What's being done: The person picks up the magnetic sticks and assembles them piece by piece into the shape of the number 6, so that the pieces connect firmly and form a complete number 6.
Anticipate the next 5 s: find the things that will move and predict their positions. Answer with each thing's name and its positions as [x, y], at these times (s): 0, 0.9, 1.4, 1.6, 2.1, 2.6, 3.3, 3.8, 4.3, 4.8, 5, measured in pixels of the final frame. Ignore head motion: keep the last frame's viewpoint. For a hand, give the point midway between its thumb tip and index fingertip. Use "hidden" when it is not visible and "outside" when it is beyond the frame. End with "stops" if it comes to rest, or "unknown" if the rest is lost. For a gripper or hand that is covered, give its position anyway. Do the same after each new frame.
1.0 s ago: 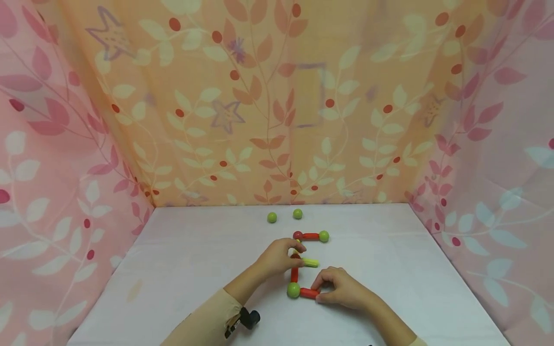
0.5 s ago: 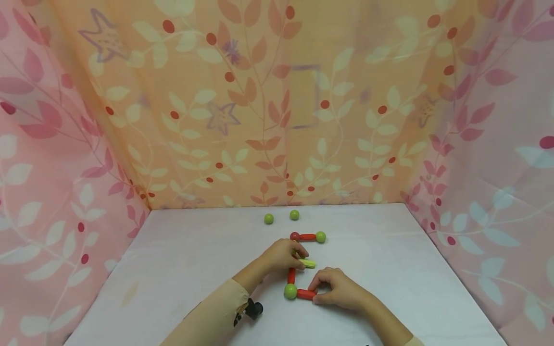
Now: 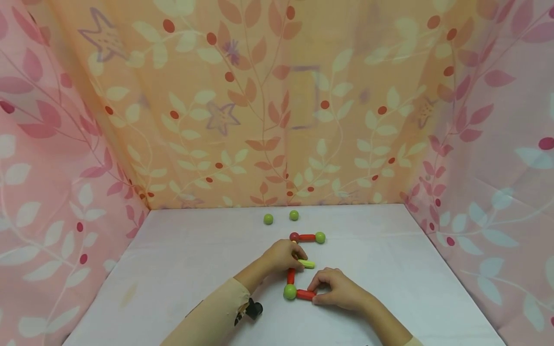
green magnetic ball: [294, 215] [294, 215] [294, 215] [294, 215] [294, 215] [293, 215] [294, 213] [302, 218] [315, 234] [319, 250] [320, 256]
right hand: [310, 298] [312, 293] [308, 219] [302, 209] [290, 212] [293, 215] [291, 213] [300, 218] [312, 234] [318, 250] [318, 256]

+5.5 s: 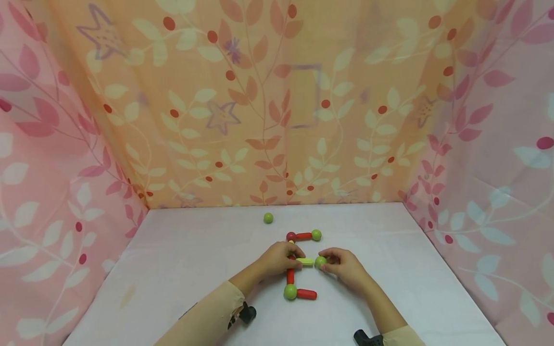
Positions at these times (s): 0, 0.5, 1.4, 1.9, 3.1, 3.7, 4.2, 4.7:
red magnetic stick: hidden hidden hidden [253, 279] [253, 279] [257, 276] [278, 267] [303, 270]
left hand: [303, 265] [303, 265] [302, 260] [285, 258] [250, 283] [255, 281] [274, 271] [299, 274]

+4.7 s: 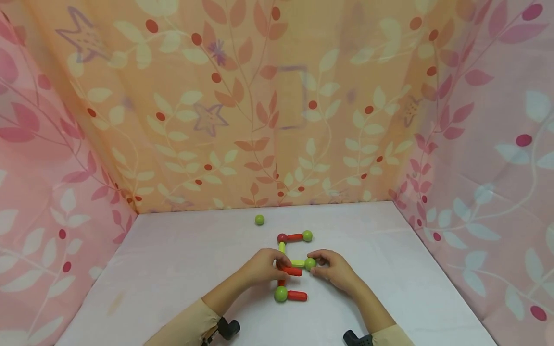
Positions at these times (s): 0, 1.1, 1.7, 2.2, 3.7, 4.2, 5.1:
red magnetic stick: [293, 271] [301, 283] [301, 283] [301, 283] [301, 283] [298, 281] [297, 278]
left hand: [289, 276] [298, 285] [298, 284] [295, 264] stops
right hand: [308, 265] [308, 265] [308, 265] [308, 265] [303, 272] [295, 282] [295, 281]

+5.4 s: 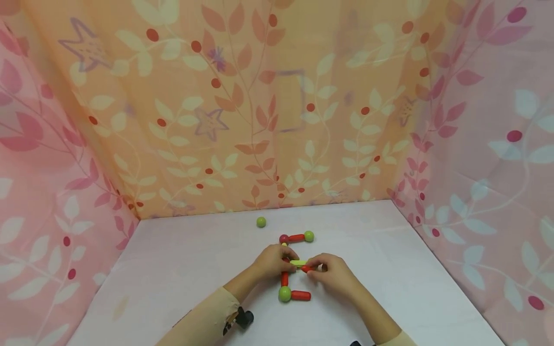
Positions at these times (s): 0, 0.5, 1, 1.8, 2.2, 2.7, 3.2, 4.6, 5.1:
red magnetic stick: [308, 270] [320, 274] [321, 277] [318, 279] [315, 279] stops
right hand: [306, 273] [316, 277] [318, 277] [315, 280] [314, 280] [312, 280] [312, 278] [311, 279] [314, 283]

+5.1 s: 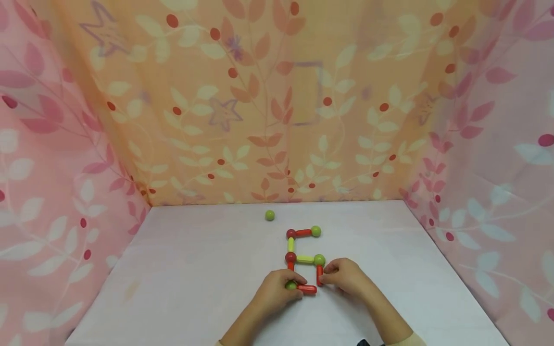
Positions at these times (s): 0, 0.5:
right hand: [322, 279] [305, 236]

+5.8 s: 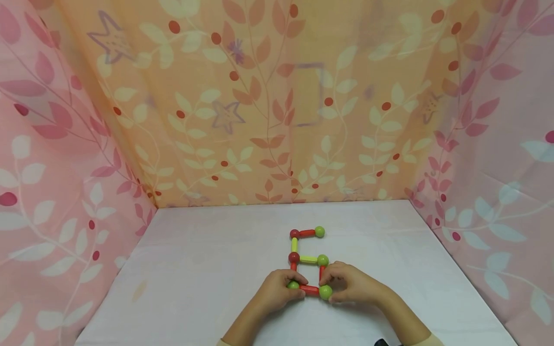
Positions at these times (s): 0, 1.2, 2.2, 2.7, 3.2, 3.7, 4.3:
right hand: [325, 296] [323, 289] [322, 281] stops

